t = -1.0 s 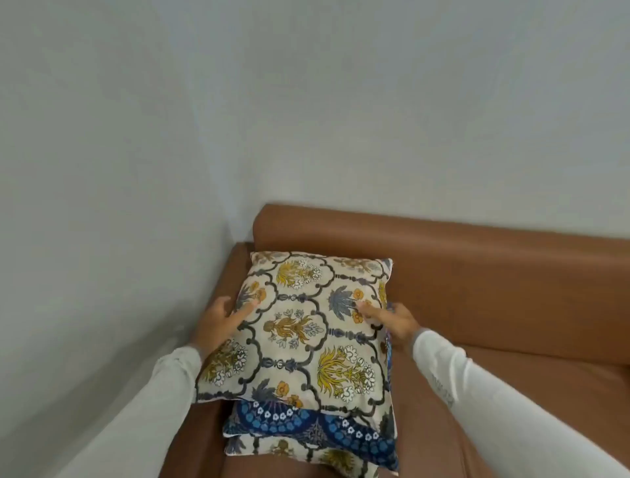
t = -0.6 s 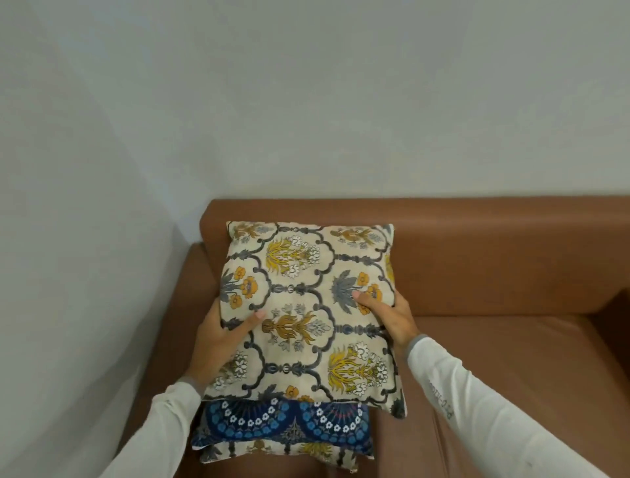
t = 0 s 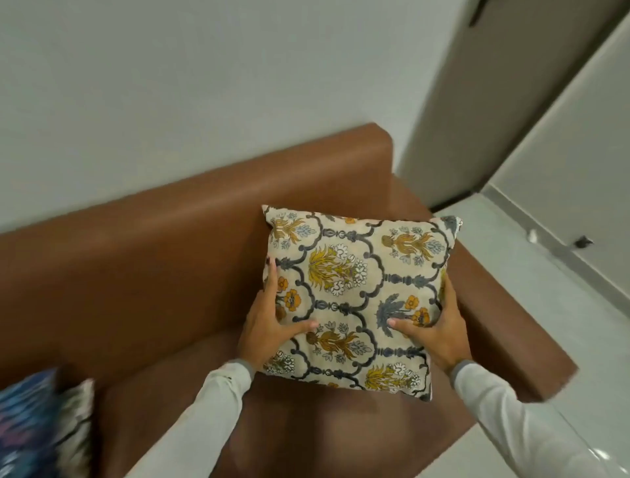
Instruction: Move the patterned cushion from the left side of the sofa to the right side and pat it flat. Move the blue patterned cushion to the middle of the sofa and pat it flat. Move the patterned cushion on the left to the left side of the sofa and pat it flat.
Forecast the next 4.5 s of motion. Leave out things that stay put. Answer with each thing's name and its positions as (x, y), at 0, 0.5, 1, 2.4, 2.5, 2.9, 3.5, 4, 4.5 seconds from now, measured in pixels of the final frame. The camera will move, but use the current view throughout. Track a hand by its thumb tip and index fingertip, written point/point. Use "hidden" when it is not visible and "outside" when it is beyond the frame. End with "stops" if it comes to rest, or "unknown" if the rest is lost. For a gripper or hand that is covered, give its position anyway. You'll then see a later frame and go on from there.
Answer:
cream floral patterned cushion: (354, 301) (394, 283) (416, 266) stops
blue fan-patterned cushion: (25, 429) (25, 429) (25, 429) (199, 350) (205, 346) (205, 333) stops
cream floral patterned cushion: (74, 434) (74, 434) (74, 434) (74, 434) (74, 434) (74, 434) outside outside outside
left hand: (322, 325)/(274, 258) (381, 286)/(353, 249) (277, 317)/(253, 281) (178, 400)/(105, 375) (180, 395)/(115, 369) (132, 400)/(89, 370) outside outside outside
right hand: (387, 328)/(429, 273) (426, 298)/(467, 262) (305, 305)/(329, 256) (212, 367)/(240, 291) (216, 361)/(238, 289) (163, 366)/(184, 304) outside/(50, 414) outside outside

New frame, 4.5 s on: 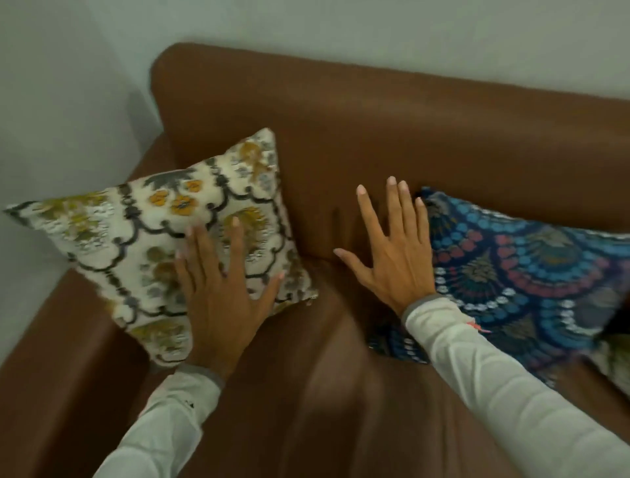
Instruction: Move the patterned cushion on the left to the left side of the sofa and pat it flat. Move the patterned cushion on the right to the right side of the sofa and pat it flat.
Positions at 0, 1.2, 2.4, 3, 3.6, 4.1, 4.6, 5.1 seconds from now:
cream floral patterned cushion: (615, 360) (615, 360) outside outside outside hidden hidden hidden
blue fan-patterned cushion: (517, 281) (445, 274) (387, 250) stops
cream floral patterned cushion: (177, 251) (177, 251) (177, 251) (177, 251) (177, 251) (177, 251) (225, 245) (222, 225)
left hand: (281, 273)/(231, 224) (510, 274)/(460, 223) outside outside outside (219, 255)/(159, 221) (171, 272)/(60, 241) (161, 247)/(3, 205)
right hand: (337, 243)/(367, 189) (587, 302)/(625, 276) outside outside outside (296, 246)/(317, 195) (230, 262)/(256, 221) (244, 225)/(296, 168)

